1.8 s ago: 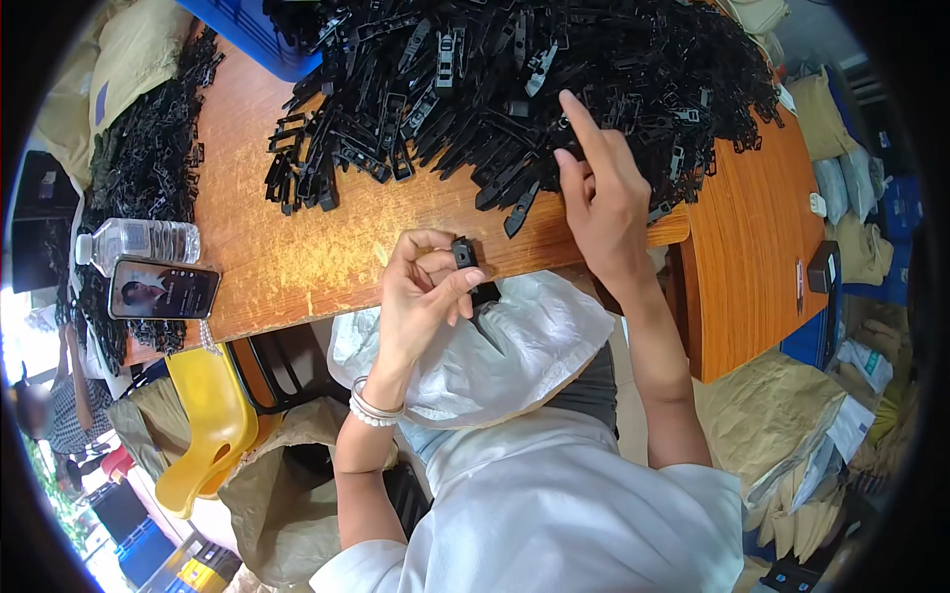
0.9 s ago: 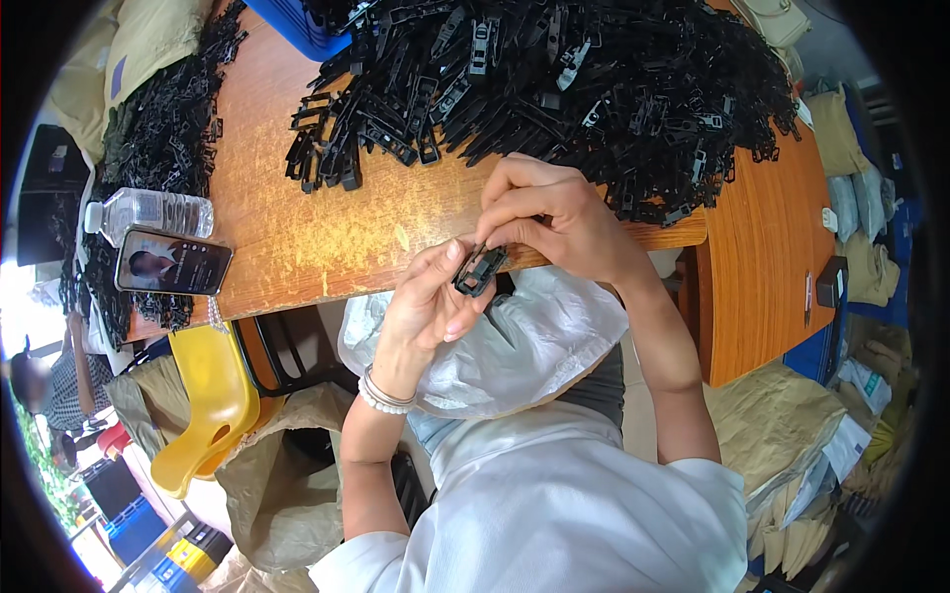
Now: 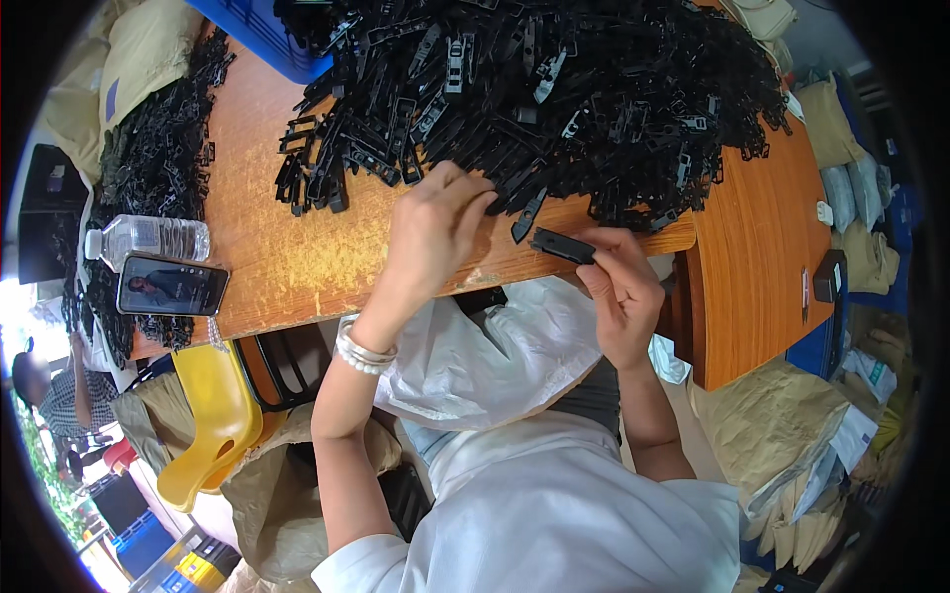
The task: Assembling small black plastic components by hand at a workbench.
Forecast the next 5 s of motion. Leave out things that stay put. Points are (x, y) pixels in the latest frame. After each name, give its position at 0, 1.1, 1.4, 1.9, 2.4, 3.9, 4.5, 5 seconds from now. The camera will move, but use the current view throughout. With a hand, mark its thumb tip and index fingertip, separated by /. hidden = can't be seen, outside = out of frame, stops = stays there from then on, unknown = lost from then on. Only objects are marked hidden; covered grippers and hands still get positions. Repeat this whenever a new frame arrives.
black plastic clip housing: (564, 246) (505, 257) (504, 267) (512, 283) (498, 298) (501, 295) (504, 304) (503, 314)
black plastic clip plate: hidden hidden hidden hidden hidden (502, 261) (491, 285) (497, 304)
left hand: (487, 198)/(486, 192) (513, 252)/(512, 265) (526, 273)/(517, 281) (334, 33)/(333, 32) (338, 35)/(335, 38) (478, 270)/(494, 256) (499, 324)/(497, 271) (514, 341)/(503, 292)
right hand: (584, 264)/(581, 247) (532, 277)/(539, 267) (528, 282)/(527, 244) (542, 286)/(533, 269) (523, 306)/(518, 287) (525, 298)/(521, 271) (521, 308)/(514, 267) (523, 320)/(523, 281)

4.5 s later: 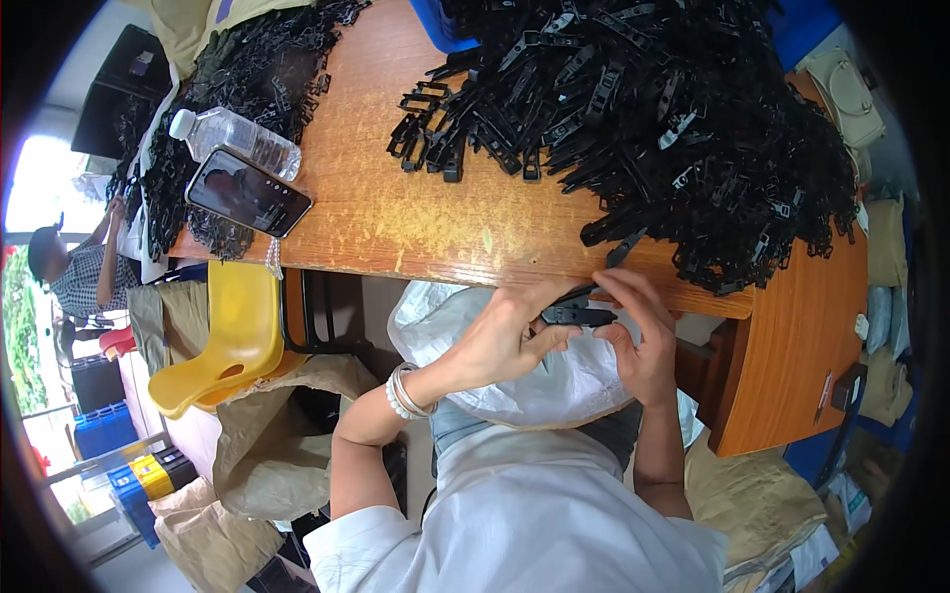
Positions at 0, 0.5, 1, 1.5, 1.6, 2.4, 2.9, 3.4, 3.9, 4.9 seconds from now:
black plastic clip plate: (573, 295) (573, 314) hidden hidden hidden hidden hidden hidden hidden hidden
black plastic clip housing: hidden hidden hidden (426, 88) (426, 88) (418, 113) (424, 111) (411, 106) (416, 96) (563, 247)
left hand: (568, 333)/(582, 284) (579, 352)/(582, 305) (562, 347)/(569, 307) (432, 144)/(427, 139) (422, 129)/(417, 124) (411, 118)/(409, 114) (409, 121)/(409, 115) (405, 108)/(401, 99) (419, 104)/(425, 93) (555, 266)/(544, 260)
right hand: (593, 324)/(599, 285) (593, 336)/(603, 300) (591, 339)/(593, 309) (590, 339)/(585, 328) (593, 338)/(590, 329) (636, 286)/(633, 273) (677, 238)/(673, 215) (653, 259)/(653, 237) (648, 270)/(645, 244) (643, 261)/(652, 239)

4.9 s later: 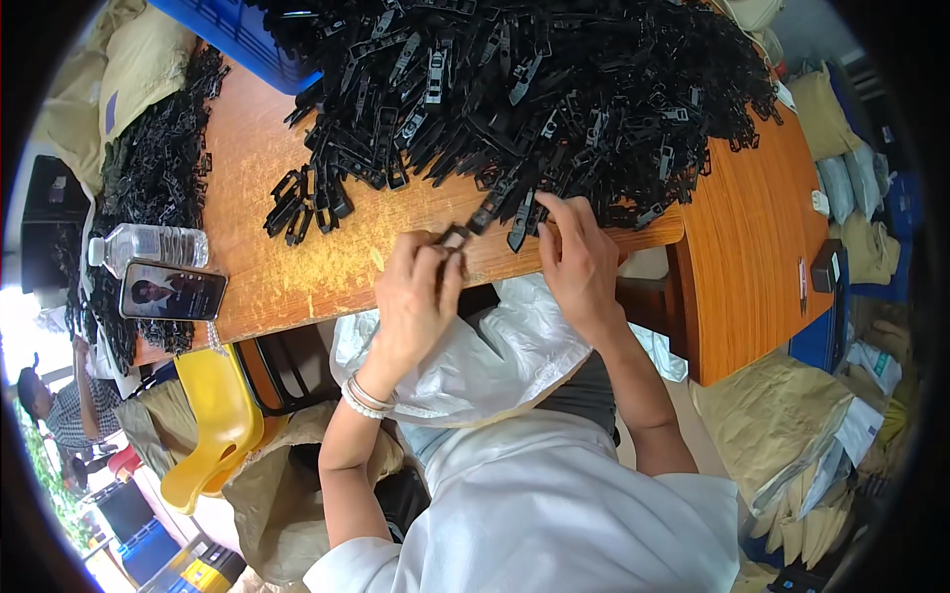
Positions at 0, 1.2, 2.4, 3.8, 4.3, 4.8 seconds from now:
black plastic clip housing: (451, 240) (464, 287) (508, 270) (506, 296) (522, 296) (485, 326)
left hand: (455, 260)/(442, 258) (467, 303)/(441, 263) (467, 257)/(478, 276) (318, 59)/(313, 48) (321, 64)/(323, 63) (476, 283)/(490, 270)
right hand: (546, 223)/(545, 198) (512, 284)/(507, 272) (533, 277)/(537, 272) (536, 300)/(532, 286) (549, 294)/(541, 278) (528, 302)/(511, 291)

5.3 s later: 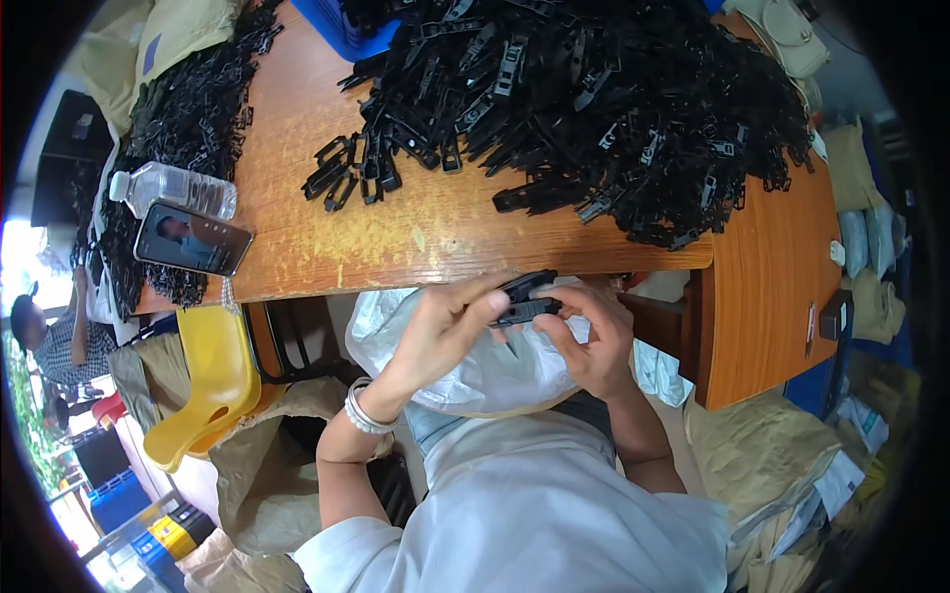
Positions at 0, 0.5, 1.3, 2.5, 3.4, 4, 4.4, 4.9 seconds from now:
black plastic clip plate: (527, 283) (520, 303) hidden hidden hidden hidden hidden hidden
black plastic clip housing: (340, 193) (340, 193) (327, 199) (520, 219) (562, 287) (554, 256) (540, 247) (528, 277)
black plastic lever: hidden hidden hidden hidden hidden (541, 237) (542, 236) (519, 271)
left hand: (508, 300)/(518, 291) (520, 332)/(517, 289) (336, 204)/(329, 199) (505, 214)/(519, 201) (520, 257)/(528, 262) (501, 238)/(515, 241) (520, 249)/(527, 261) (516, 284)/(530, 271)
right hand: (538, 322)/(543, 295) (535, 318)/(540, 278) (564, 271)/(561, 260) (569, 241)/(563, 227) (569, 305)/(572, 285) (571, 268)/(572, 260) (561, 263)/(569, 256) (575, 262)/(554, 263)

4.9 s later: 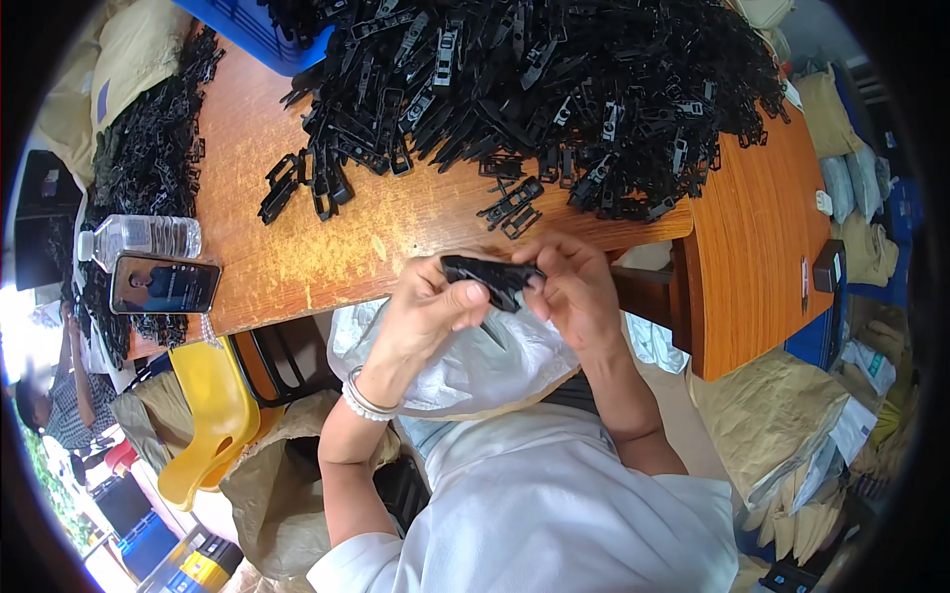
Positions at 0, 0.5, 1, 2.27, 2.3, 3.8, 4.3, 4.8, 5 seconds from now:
black plastic clip housing: (490, 276) (437, 264) (472, 284) (482, 323) (482, 323) (476, 329) hidden hidden hidden
black plastic lever: (482, 268) (440, 257) (477, 276) hidden hidden hidden hidden hidden hidden
black plastic clip housing: hidden hidden hidden hidden hidden (278, 197) (301, 203) (422, 237) (435, 228)
left hand: (478, 284)/(495, 266) (409, 274)/(449, 249) (476, 302)/(476, 276) (356, 21)/(338, 30) (353, 21)/(335, 29) (370, 248)/(369, 223) (307, 218)/(299, 213) (425, 253)/(427, 217) (422, 226)/(443, 209)
right hand: (540, 251)/(519, 254) (626, 267)/(621, 265) (626, 278)/(627, 261) (504, 330)/(502, 308) (505, 330)/(502, 307) (502, 317)/(490, 291) (537, 211)/(529, 200) (516, 167)/(515, 162) (511, 184)/(501, 178)

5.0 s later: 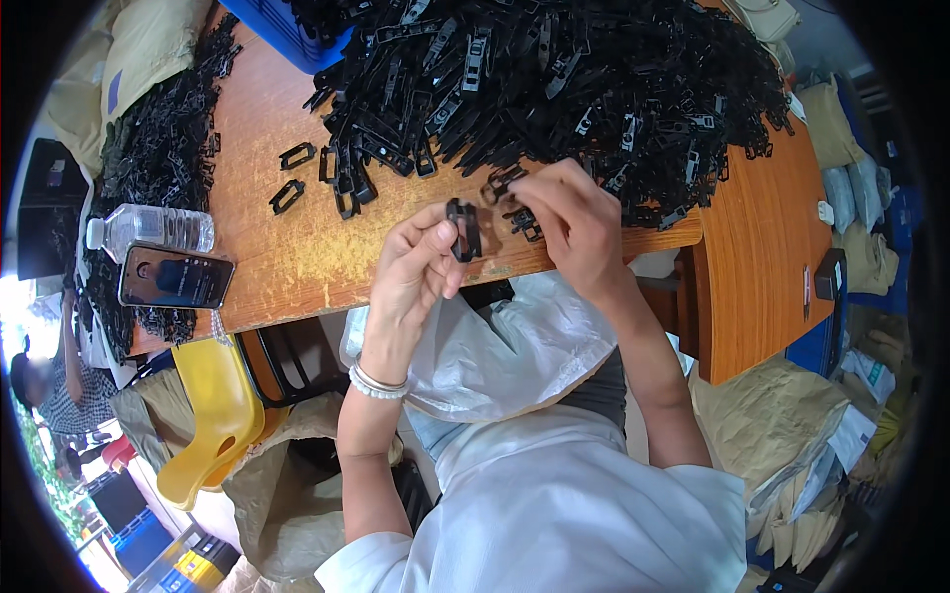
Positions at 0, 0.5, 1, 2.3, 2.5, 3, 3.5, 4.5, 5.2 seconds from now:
black plastic clip housing: (463, 230) (477, 256) (475, 256) (592, 234) (582, 227) (556, 215) (529, 228) (533, 256) (521, 288)
thin black plastic buckle: (500, 187) (480, 251) (478, 256) hidden hidden hidden hidden hidden hidden
black plastic lever: hidden hidden hidden hidden (533, 136) (500, 188) (509, 231) hidden hidden
left hand: (448, 228)/(467, 212) (451, 234)/(493, 233) (457, 243)/(488, 231) (513, 135)/(501, 133) (530, 126)/(523, 133) (486, 203)/(494, 181) (495, 246)/(508, 235) (450, 105)/(436, 118) (486, 142)/(497, 126)
right hand: (535, 191)/(527, 184) (512, 265)/(497, 246) (521, 280)/(504, 267) (614, 247)/(607, 237) (602, 242)/(596, 231) (588, 217)/(574, 217) (564, 223)/(554, 228) (560, 267)/(554, 243) (539, 298)/(539, 279)

